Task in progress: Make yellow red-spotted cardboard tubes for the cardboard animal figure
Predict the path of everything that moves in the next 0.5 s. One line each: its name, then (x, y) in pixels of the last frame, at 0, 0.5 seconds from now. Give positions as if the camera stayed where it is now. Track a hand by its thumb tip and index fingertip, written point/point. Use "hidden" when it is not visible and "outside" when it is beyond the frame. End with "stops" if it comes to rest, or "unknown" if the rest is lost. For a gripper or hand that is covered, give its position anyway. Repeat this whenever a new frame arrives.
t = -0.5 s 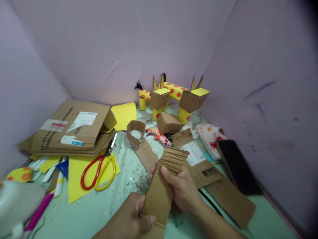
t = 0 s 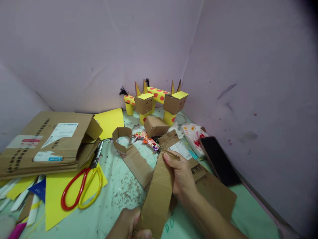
cardboard strip with white and red tape: (158, 195) (153, 190)
right hand: (162, 155)/(162, 153) (169, 144)/(165, 148)

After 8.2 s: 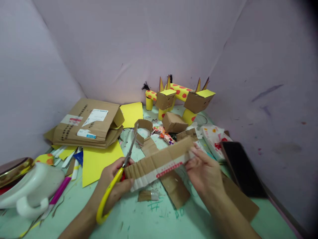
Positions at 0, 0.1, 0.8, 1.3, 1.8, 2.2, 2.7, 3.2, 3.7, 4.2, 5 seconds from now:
cardboard strip with white and red tape: (159, 164) (157, 183) (144, 201) (177, 176) (173, 186) (172, 188) (171, 195) (172, 196) (175, 189) (163, 183) (133, 179)
scissors with red and yellow handles: (119, 174) (111, 184) (122, 173) (125, 178) (128, 182) (132, 187) (133, 189) (132, 192) (115, 170) (126, 184) (110, 166)
creased bendable cardboard strip: (144, 131) (144, 131) (144, 131) (144, 131) (144, 131) (144, 131) (144, 131) (144, 131) (144, 131) (144, 131) (141, 146)
left hand: (134, 183)/(135, 172) (122, 195)/(129, 186) (136, 177)/(135, 166) (133, 174)/(136, 163) unknown
right hand: (192, 146)/(194, 139) (203, 146)/(194, 139) (149, 204)/(146, 206) (172, 154)/(166, 149) (165, 169)/(163, 172) (166, 172)/(167, 176) (165, 179)/(171, 186) (166, 178)/(175, 185) (167, 164)/(162, 161) (196, 219)/(177, 225) (134, 130)/(131, 136)

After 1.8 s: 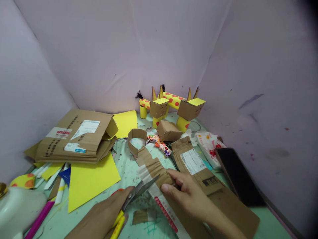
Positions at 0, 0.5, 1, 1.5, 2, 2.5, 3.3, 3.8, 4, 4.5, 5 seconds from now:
cardboard strip with white and red tape: (170, 204) (170, 207) (169, 215) (169, 216) (173, 209) (159, 206) (127, 199) (130, 219) (130, 210) (135, 213) (135, 216)
scissors with red and yellow handles: (121, 204) (125, 209) (126, 211) (126, 215) (106, 189) (117, 207) (101, 185) (107, 187) (115, 190) (119, 192) (119, 193)
creased bendable cardboard strip: (137, 141) (137, 141) (137, 141) (137, 141) (137, 141) (137, 141) (135, 158) (143, 204) (148, 207) (149, 208) (147, 210)
right hand: (161, 185)/(159, 188) (163, 188)/(163, 193) (162, 197)/(168, 204) (162, 194)/(173, 202) (163, 179)/(157, 175) outside (128, 141)/(124, 148) (135, 174)/(137, 192) (144, 175)/(147, 188) (146, 175)/(151, 180) (140, 184)/(143, 174)

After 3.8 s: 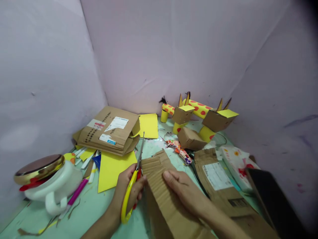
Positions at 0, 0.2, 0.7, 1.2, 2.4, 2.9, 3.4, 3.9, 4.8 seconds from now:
cardboard strip with white and red tape: (155, 212) (155, 205) (159, 209) (160, 212) (182, 204) (179, 191) (182, 191) (182, 189) (170, 211)
scissors with red and yellow handles: (135, 178) (142, 182) (145, 185) (146, 186) (161, 206) (159, 197) (161, 200) (159, 202) (133, 174)
creased bendable cardboard strip: (169, 202) (170, 207) (172, 208) (171, 209) (184, 203) (182, 190) (185, 189) (185, 187) (173, 212)
left hand: (148, 175)/(145, 176) (158, 183)/(151, 182) (160, 185)/(155, 188) (165, 189)/(156, 190) (180, 220)/(178, 198) (178, 206)/(172, 192) (184, 218)/(177, 196) (181, 221)/(176, 193) (149, 170)/(139, 164)
right hand: (164, 172)/(163, 190) (167, 176)/(168, 189) (170, 176)/(173, 182) (165, 182)/(166, 175) (194, 165)/(190, 165) (177, 174)/(176, 170) (184, 172)/(181, 168) (184, 171)/(179, 167) (163, 202)/(158, 197)

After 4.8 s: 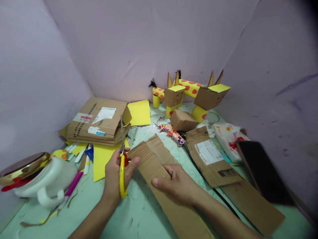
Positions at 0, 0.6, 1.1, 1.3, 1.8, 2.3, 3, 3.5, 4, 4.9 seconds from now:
cardboard strip with white and red tape: (161, 189) (147, 179) (154, 188) (154, 189) (156, 189) (156, 189) (168, 182) (176, 178) (185, 175) (163, 192)
scissors with red and yellow handles: (123, 161) (114, 161) (120, 164) (121, 164) (123, 169) (125, 172) hidden hidden (156, 196) (135, 177)
creased bendable cardboard strip: (163, 189) (147, 178) (155, 188) (154, 189) (157, 189) (156, 189) (166, 181) (174, 176) (183, 171) (160, 186)
left hand: (139, 155)/(129, 151) (130, 154)/(125, 150) (130, 152)/(131, 152) (132, 157)/(132, 153) (140, 163)/(132, 158) (141, 165)/(134, 160) unknown
right hand: (154, 182)/(151, 178) (151, 185)/(143, 183) (153, 182)/(146, 179) (153, 185)/(144, 173) (160, 184)/(145, 172) (155, 177)/(149, 179) (187, 166)/(168, 171) (178, 137)/(156, 151) (180, 153)/(165, 155) (159, 171)/(160, 176)

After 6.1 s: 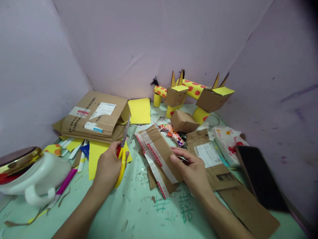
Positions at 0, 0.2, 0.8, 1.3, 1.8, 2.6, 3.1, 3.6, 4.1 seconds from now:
cardboard strip with white and red tape: (161, 155) (169, 153) (147, 173) (160, 175) (160, 177) (161, 174) (163, 177) (165, 179) (165, 187)
left hand: (128, 152)/(125, 146) (126, 157)/(125, 149) (150, 166)/(149, 160) (159, 174)/(159, 176) (149, 176)/(149, 160) (158, 200)/(156, 211) (157, 207)/(160, 211) (153, 200)/(167, 197) (162, 200)/(171, 194)
right hand: (170, 155)/(171, 152) (175, 150)/(175, 150) (163, 170)/(159, 163) (167, 203)/(155, 196) (170, 206)/(157, 199) (167, 201)/(167, 206) (169, 202)/(160, 198) (175, 200)/(164, 196) (172, 196)/(166, 194)

